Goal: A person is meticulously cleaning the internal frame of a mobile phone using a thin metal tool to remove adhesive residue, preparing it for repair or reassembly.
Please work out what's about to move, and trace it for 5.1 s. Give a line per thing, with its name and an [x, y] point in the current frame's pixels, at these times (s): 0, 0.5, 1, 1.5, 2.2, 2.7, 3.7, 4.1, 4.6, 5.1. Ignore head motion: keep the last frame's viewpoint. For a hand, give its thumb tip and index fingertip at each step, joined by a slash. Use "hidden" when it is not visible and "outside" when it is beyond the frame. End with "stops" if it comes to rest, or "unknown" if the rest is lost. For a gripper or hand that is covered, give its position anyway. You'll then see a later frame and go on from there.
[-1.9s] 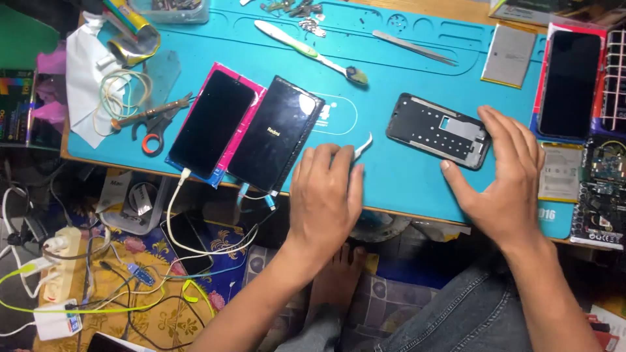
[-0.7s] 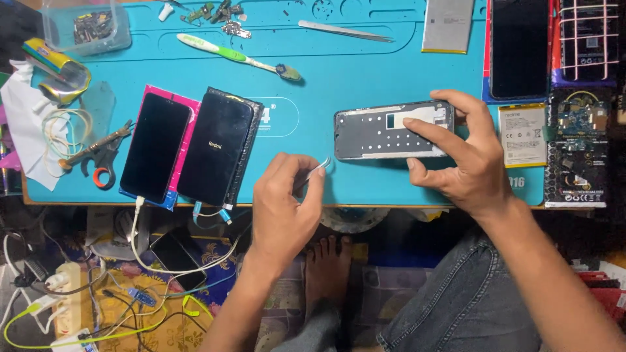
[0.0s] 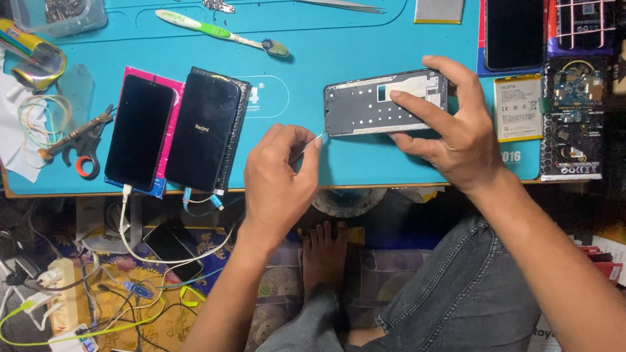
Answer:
right hand: [395, 130]/[398, 94] [393, 133]/[396, 96] [394, 129]/[396, 98] [391, 131]/[395, 97] [391, 129]/[395, 96] [391, 128]/[396, 95] [361, 137]/[359, 97] stops

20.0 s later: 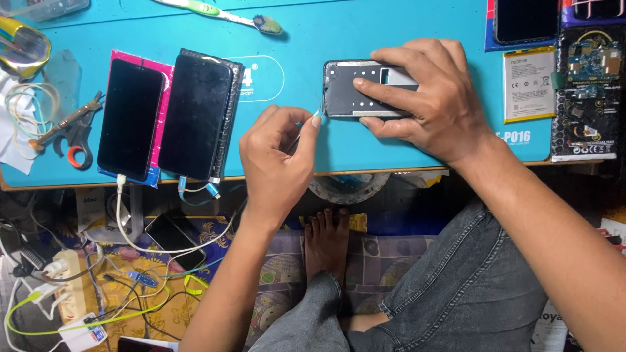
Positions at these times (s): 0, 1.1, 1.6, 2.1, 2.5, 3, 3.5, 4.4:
black phone frame: [386, 88] [383, 90] [385, 90] [381, 108] [376, 112] [374, 117] [376, 111] [385, 99]
left hand: [314, 117]/[316, 128] [312, 118]/[314, 130] [314, 118]/[315, 133] [315, 122]/[312, 129] [313, 117]/[311, 133] [315, 121]/[312, 130] [314, 121]/[306, 138] [315, 113]/[310, 125]
right hand: [359, 115]/[359, 84] [359, 117]/[362, 94] [361, 120]/[365, 95] [354, 125]/[365, 106] [352, 129]/[358, 108] [349, 127]/[357, 113] [354, 128]/[360, 110] [358, 123]/[366, 102]

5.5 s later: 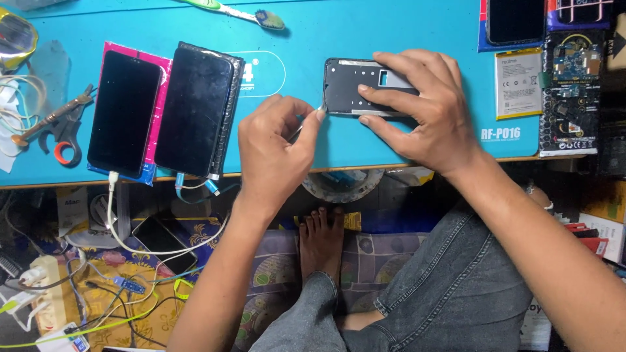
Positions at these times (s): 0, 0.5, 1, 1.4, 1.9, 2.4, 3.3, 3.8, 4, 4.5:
black phone frame: [382, 89] [382, 89] [380, 83] [380, 77] [382, 79] [383, 82] [380, 83] [382, 82] [384, 81] [389, 70]
thin curved metal tool: [301, 127] [301, 132] [309, 123] [311, 118] [314, 120] [312, 121] [307, 123] [309, 118] [310, 119] [305, 117]
left hand: [318, 111]/[310, 128] [319, 115]/[311, 130] [324, 110]/[319, 118] [323, 109]/[320, 116] [325, 109]/[322, 121] [327, 109]/[322, 120] [324, 107]/[319, 123] [324, 103]/[318, 121] [324, 104]/[317, 122] [308, 116]/[308, 108]
right hand: [359, 112]/[363, 91] [361, 112]/[364, 90] [367, 107]/[362, 84] [369, 102]/[364, 82] [371, 105]/[367, 83] [372, 106]/[367, 83] [370, 106]/[364, 83] [369, 107]/[364, 83] [370, 106]/[367, 82] [374, 95]/[371, 70]

